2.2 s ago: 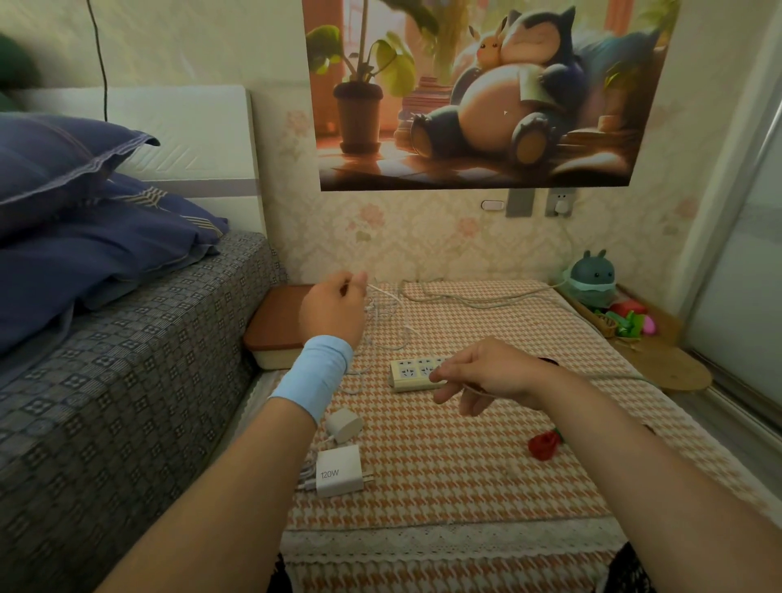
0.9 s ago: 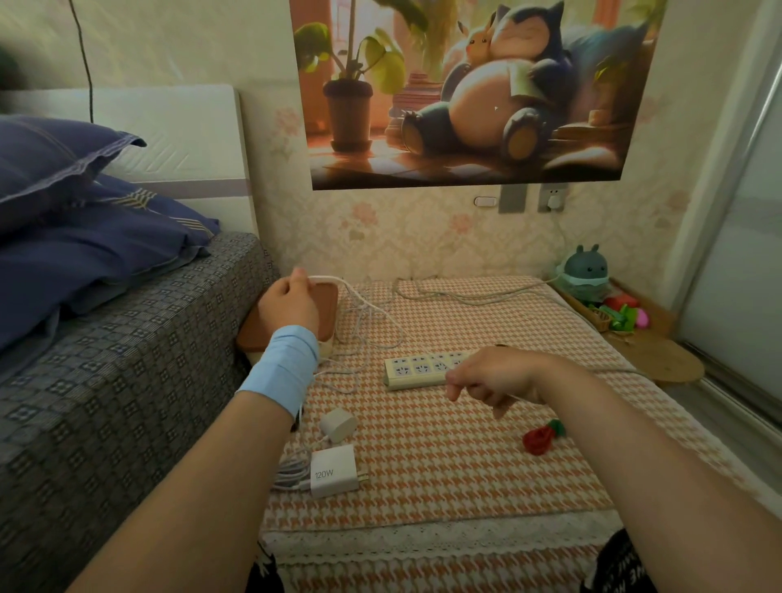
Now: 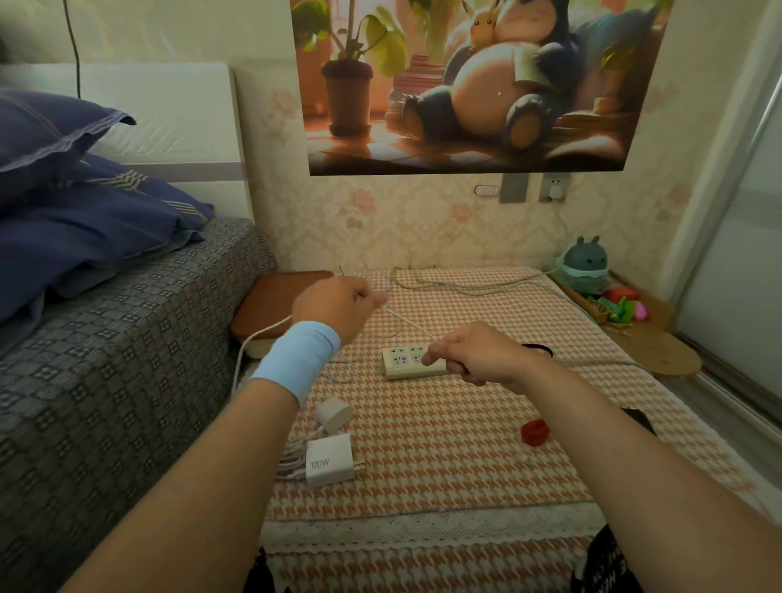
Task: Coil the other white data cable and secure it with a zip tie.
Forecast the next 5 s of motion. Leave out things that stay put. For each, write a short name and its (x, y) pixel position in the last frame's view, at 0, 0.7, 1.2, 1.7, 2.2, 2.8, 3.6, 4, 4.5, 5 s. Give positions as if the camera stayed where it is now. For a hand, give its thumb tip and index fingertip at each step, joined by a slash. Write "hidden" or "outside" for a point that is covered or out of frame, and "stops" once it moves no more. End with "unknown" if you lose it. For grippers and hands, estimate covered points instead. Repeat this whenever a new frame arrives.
small white charger with white cable: (342, 342) (330, 378) (323, 397) (356, 400) (453, 383) (433, 388) (480, 401) stops
black cable tie strap: (539, 348) (539, 348) (539, 348) (539, 348) (539, 348) (539, 348) (539, 348) (539, 348) (523, 344) (504, 323)
left hand: (386, 290)/(368, 310) (380, 332)/(350, 356) (293, 358)/(302, 377) (328, 362)/(319, 376) (399, 384)/(396, 378) (423, 374)/(440, 366) (434, 370)/(443, 338) (445, 365)/(447, 343) (494, 368)/(510, 371) (482, 333)/(488, 300)
right hand: (432, 346)/(427, 365) (385, 354)/(394, 370) (345, 400)/(329, 395) (361, 425)/(354, 396) (458, 392)/(456, 376) (458, 393)/(443, 395) (511, 369)/(497, 371) (528, 355)/(522, 366) (536, 356)/(524, 355) (517, 344)/(504, 331)

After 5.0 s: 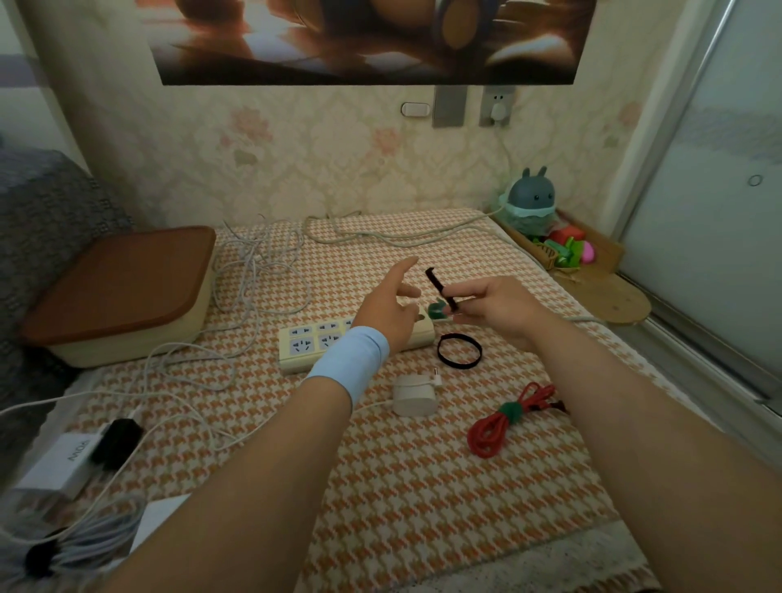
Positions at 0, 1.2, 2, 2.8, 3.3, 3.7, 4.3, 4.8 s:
small white charger with white cable: (414, 395) (402, 395) (339, 442) (324, 427) (308, 445) (303, 333) (244, 367) (241, 374)
black cable tie strap: (440, 287) (304, 408) (329, 372) (262, 419) (117, 519) stops
left hand: (411, 303)/(418, 255) (302, 366)/(277, 387) (309, 388)/(335, 358) (293, 399)/(279, 413) (249, 336)/(243, 359) (148, 288)/(161, 336) (159, 250)/(172, 269) (158, 246)/(172, 267)
right hand: (459, 311)/(441, 296) (403, 368)/(408, 373) (363, 433)/(357, 424) (337, 408)/(316, 434) (255, 394)/(257, 441) (336, 322)/(316, 340) (171, 443)/(176, 432) (190, 460)/(205, 473)

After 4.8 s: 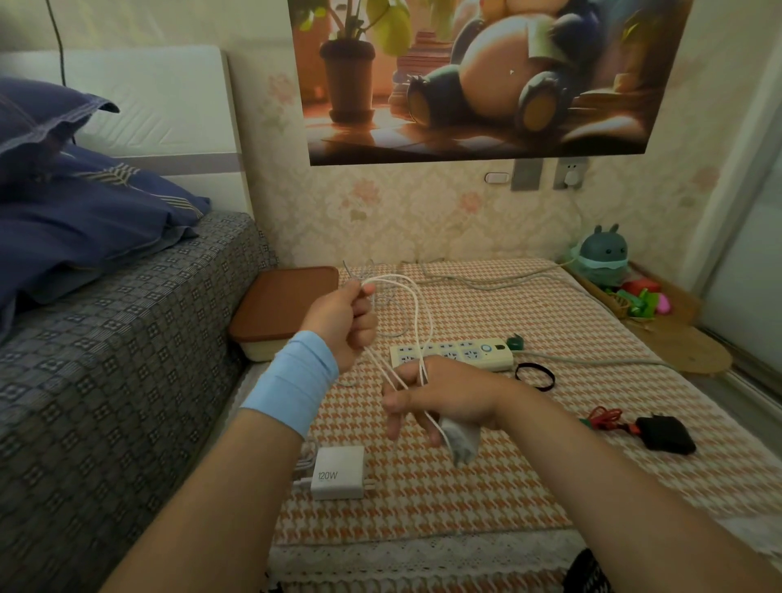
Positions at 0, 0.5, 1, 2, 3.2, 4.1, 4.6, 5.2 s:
small white charger with white cable: (415, 355) (404, 370) (418, 388) (425, 360) (412, 370) (394, 366) (379, 363) (400, 383)
left hand: (356, 282)/(369, 294) (331, 277)/(317, 315) (340, 337)/(337, 341) (387, 310)/(399, 325) (388, 303)/(390, 314) (356, 306)/(398, 322) (378, 333)/(383, 356) (419, 359)/(423, 380)
right hand: (383, 401)/(390, 410) (406, 411)/(424, 434) (420, 401)/(445, 426) (421, 327)/(415, 368) (387, 376)/(397, 400) (379, 375)/(390, 397) (390, 384)/(385, 397) (404, 324)/(413, 347)

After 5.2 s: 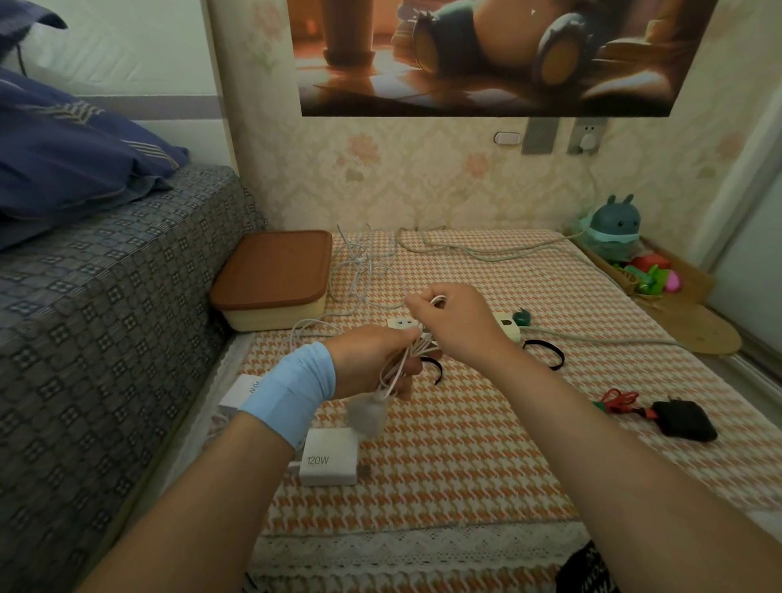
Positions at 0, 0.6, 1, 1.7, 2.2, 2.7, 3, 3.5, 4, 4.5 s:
small white charger with white cable: (401, 361) (370, 345) (368, 344) (393, 346) (398, 338) (391, 344) (408, 351) (411, 375) (408, 368) (374, 388)
black cable tie strap: (435, 367) (410, 359) (408, 345) (392, 320) (405, 333) (404, 338) (412, 345) (424, 362) (423, 347) (384, 348)
left hand: (423, 334)/(427, 358) (374, 324)/(395, 330) (371, 322)/(388, 329) (406, 329)/(415, 333) (399, 316)/(412, 337) (389, 314)/(399, 335) (413, 328)/(414, 350) (427, 356)/(421, 376) (421, 341)/(417, 361) (382, 347)/(390, 353)
right hand: (407, 294)/(416, 321) (429, 354)/(430, 360) (419, 344)/(416, 351) (396, 325)/(392, 323) (405, 326)/(409, 342) (418, 355)/(417, 363) (421, 346)/(420, 352) (423, 348)/(419, 340) (423, 326)/(424, 325) (387, 342)/(378, 339)

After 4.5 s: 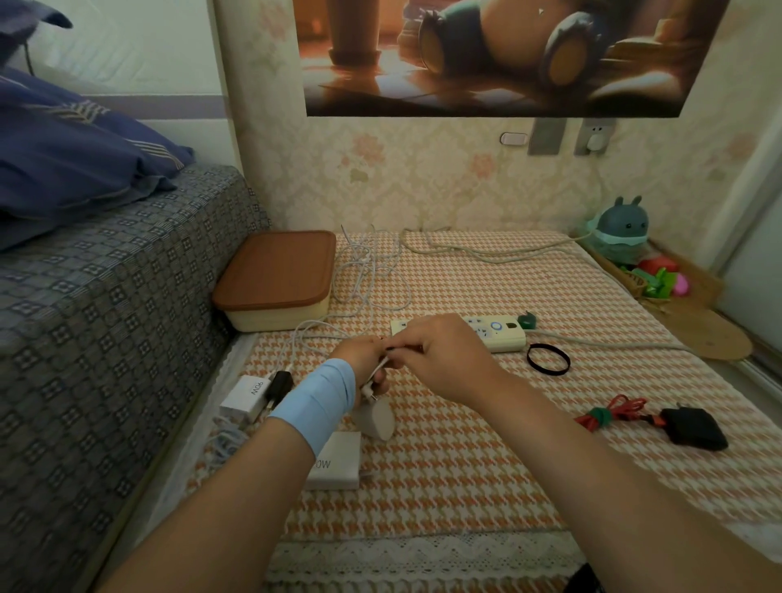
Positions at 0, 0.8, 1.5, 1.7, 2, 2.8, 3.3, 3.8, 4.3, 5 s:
small white charger with white cable: (376, 391) (391, 339) (404, 347) (420, 363) (424, 367) (395, 380) (386, 370) (384, 371) (389, 379) (398, 371)
black cable tie strap: (387, 352) (395, 329) (399, 340) (411, 356) (416, 360) (415, 363) (402, 354) (403, 353) (412, 361) (425, 365)
left hand: (385, 350)/(393, 356) (381, 313)/(394, 323) (397, 317)/(400, 332) (413, 334)/(412, 350) (414, 334)/(406, 349) (412, 347)/(415, 357) (404, 337)/(399, 337) (399, 352)/(409, 358) (412, 357)/(406, 374) (414, 378)/(410, 350)
right hand: (390, 346)/(381, 342) (408, 340)/(403, 346) (427, 313)/(396, 335) (413, 341)/(399, 356) (418, 348)/(410, 361) (418, 365)/(417, 357) (405, 356)/(404, 349) (405, 357)/(401, 345) (401, 372)/(397, 372) (418, 370)/(430, 384)

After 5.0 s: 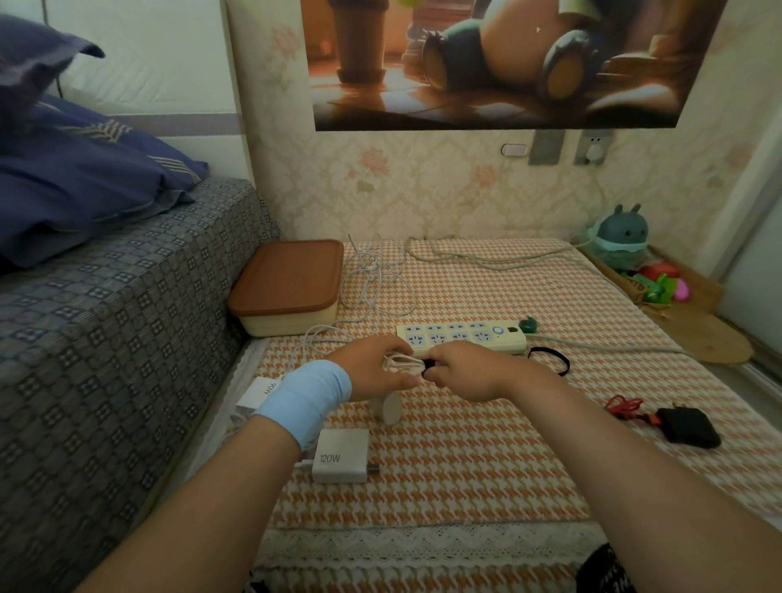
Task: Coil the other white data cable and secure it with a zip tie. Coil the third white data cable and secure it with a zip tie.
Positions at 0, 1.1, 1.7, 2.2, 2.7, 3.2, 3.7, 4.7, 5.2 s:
small white charger with white cable: (403, 369) (466, 403) (466, 403) (480, 404) (528, 397) (488, 400) stops
black cable tie strap: (429, 366) (550, 395) (550, 395) (550, 395) (550, 395) (550, 395) (550, 395) (550, 395) hidden
white 120W charger with coiled cable: (337, 456) (359, 452) (474, 443) (470, 429) (521, 417) (564, 419) stops
small black charger with white cable: (290, 385) (290, 385) (290, 385) (290, 385) (290, 385) (302, 385) (315, 384) (309, 432) (343, 399)
left hand: (419, 377)/(415, 352) (370, 466)/(369, 414) (425, 446)/(438, 399) (456, 433)/(459, 396) (519, 414)/(513, 366) (321, 368)/(299, 342) (311, 400)/(318, 380) (365, 340)/(347, 361) (305, 282)/(312, 303)
right hand: (422, 370)/(434, 384) (362, 473)/(357, 421) (505, 466)/(500, 426) (487, 453)/(460, 379) (516, 428)/(499, 361) (371, 390)/(360, 360) (335, 392)/(315, 350) (357, 348)/(366, 370) (379, 301)/(366, 322)

